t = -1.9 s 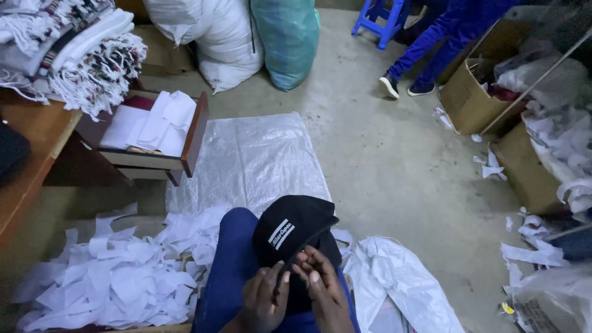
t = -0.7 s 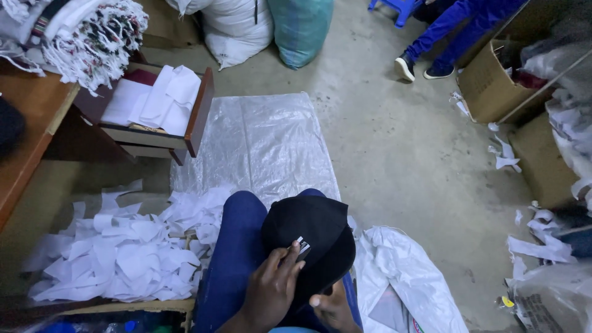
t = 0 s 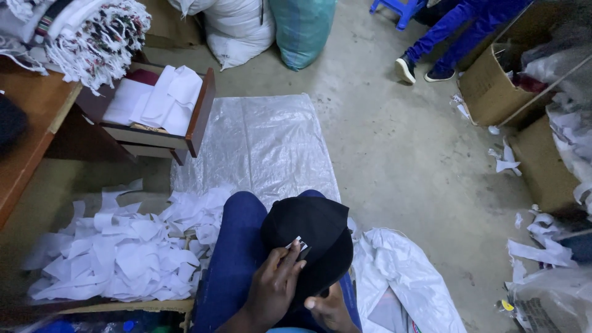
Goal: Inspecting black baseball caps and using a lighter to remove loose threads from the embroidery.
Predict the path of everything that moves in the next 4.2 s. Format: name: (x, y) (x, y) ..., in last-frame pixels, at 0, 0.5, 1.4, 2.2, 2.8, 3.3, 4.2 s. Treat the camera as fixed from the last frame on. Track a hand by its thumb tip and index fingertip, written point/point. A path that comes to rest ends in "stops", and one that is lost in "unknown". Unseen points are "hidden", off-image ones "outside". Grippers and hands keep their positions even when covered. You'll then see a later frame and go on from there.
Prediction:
left hand: (300, 267)/(298, 241) (294, 265)/(293, 243) (297, 261)/(294, 240) (292, 270)/(290, 253) (291, 269)/(290, 252) stops
right hand: (306, 301)/(320, 251) (311, 306)/(320, 262) (318, 299)/(324, 266) (354, 276)/(338, 250) (355, 278)/(339, 253) (351, 278)/(336, 252) (355, 273)/(337, 247)

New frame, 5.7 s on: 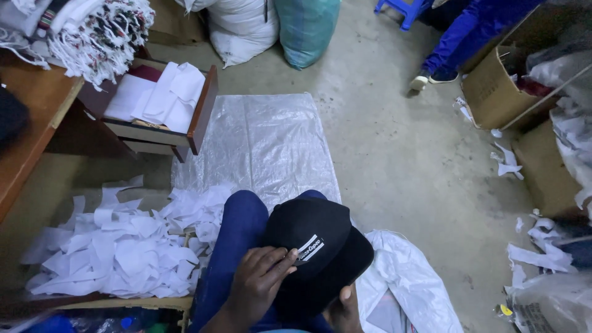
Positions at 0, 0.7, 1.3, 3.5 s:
purple thread snips: hidden (276, 256) (276, 256) (263, 260)
left hand: (293, 270)/(297, 251) (283, 267)/(293, 248) (284, 264)/(293, 250) (278, 265)/(283, 255)

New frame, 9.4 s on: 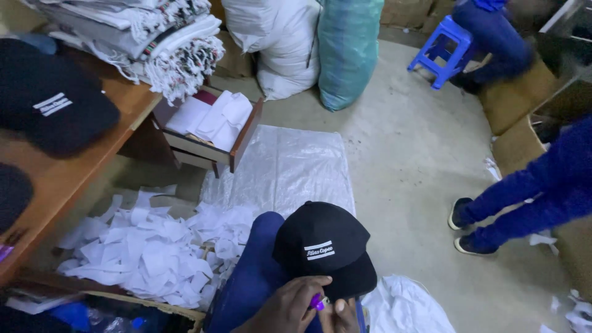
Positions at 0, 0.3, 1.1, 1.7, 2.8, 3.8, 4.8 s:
black baseball cap with white logo: (324, 250) (242, 181) (46, 104) (53, 114) (9, 69) outside outside
purple thread snips: (6, 251) (6, 251) (6, 251) (6, 251) (6, 251) (6, 251) (221, 250)
purple lighter: (318, 302) (255, 242) (93, 144) (83, 162) (64, 111) (77, 178) (70, 186)
left hand: (317, 307)/(319, 291) (249, 230)/(250, 221) (90, 159)/(83, 142) (84, 176)/(68, 161) (50, 116)/(52, 115) (83, 184)/(71, 180) (222, 249)/(226, 237)
right hand: (341, 298)/(340, 272) (331, 287)/(329, 260) (331, 282)/(325, 267) (331, 284)/(327, 268) (334, 279)/(328, 271) (331, 288)/(327, 273) (356, 298)/(350, 285)

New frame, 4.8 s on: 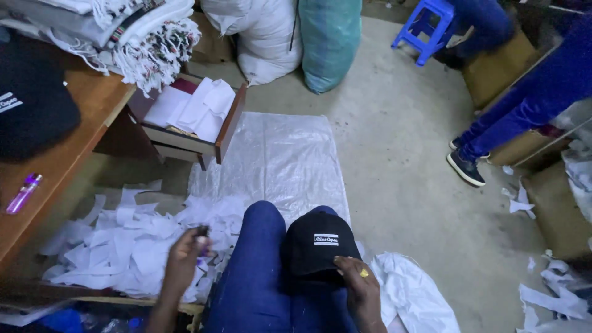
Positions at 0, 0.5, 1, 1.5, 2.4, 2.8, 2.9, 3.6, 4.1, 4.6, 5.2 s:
black baseball cap with white logo: (321, 245) (305, 254) (311, 252) (317, 255) (325, 253) stops
purple thread snips: (201, 242) (241, 251) (277, 258) (278, 263) (301, 277) (304, 278) (304, 277) (306, 278) (307, 276) (305, 270) (300, 268)
left hand: (201, 241)/(205, 228) (289, 258)/(283, 247) (294, 268)/(284, 253) (297, 278)/(283, 250) (303, 286)/(298, 255) (302, 289)/(303, 266) (301, 288)/(303, 266) (304, 288)/(306, 268) (305, 287)/(307, 266) (298, 284)/(303, 263) (300, 283)/(306, 263)
right hand: (343, 273)/(336, 262) (326, 275)/(329, 259) (344, 273)/(344, 262) (340, 284)/(331, 275) (360, 277)/(342, 260) (362, 272)/(345, 257) (364, 271)/(342, 254) (370, 271)/(343, 252) stops

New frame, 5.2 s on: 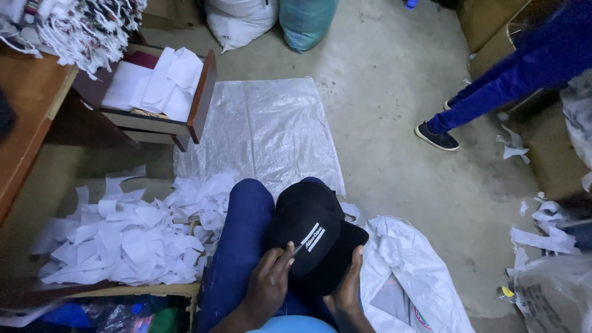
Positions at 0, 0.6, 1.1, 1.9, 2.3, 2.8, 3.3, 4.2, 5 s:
purple thread snips: (286, 251) (279, 250) (279, 248) (278, 247) (277, 250) (274, 245) (274, 247) (277, 251) (273, 257)
right hand: (363, 251)/(336, 229) (337, 255)/(330, 238) (335, 258)/(329, 238) (335, 260)/(331, 237) (332, 262)/(330, 240) (331, 264)/(332, 240) (335, 261)/(333, 241) (337, 263)/(334, 243) (322, 287)/(327, 245)

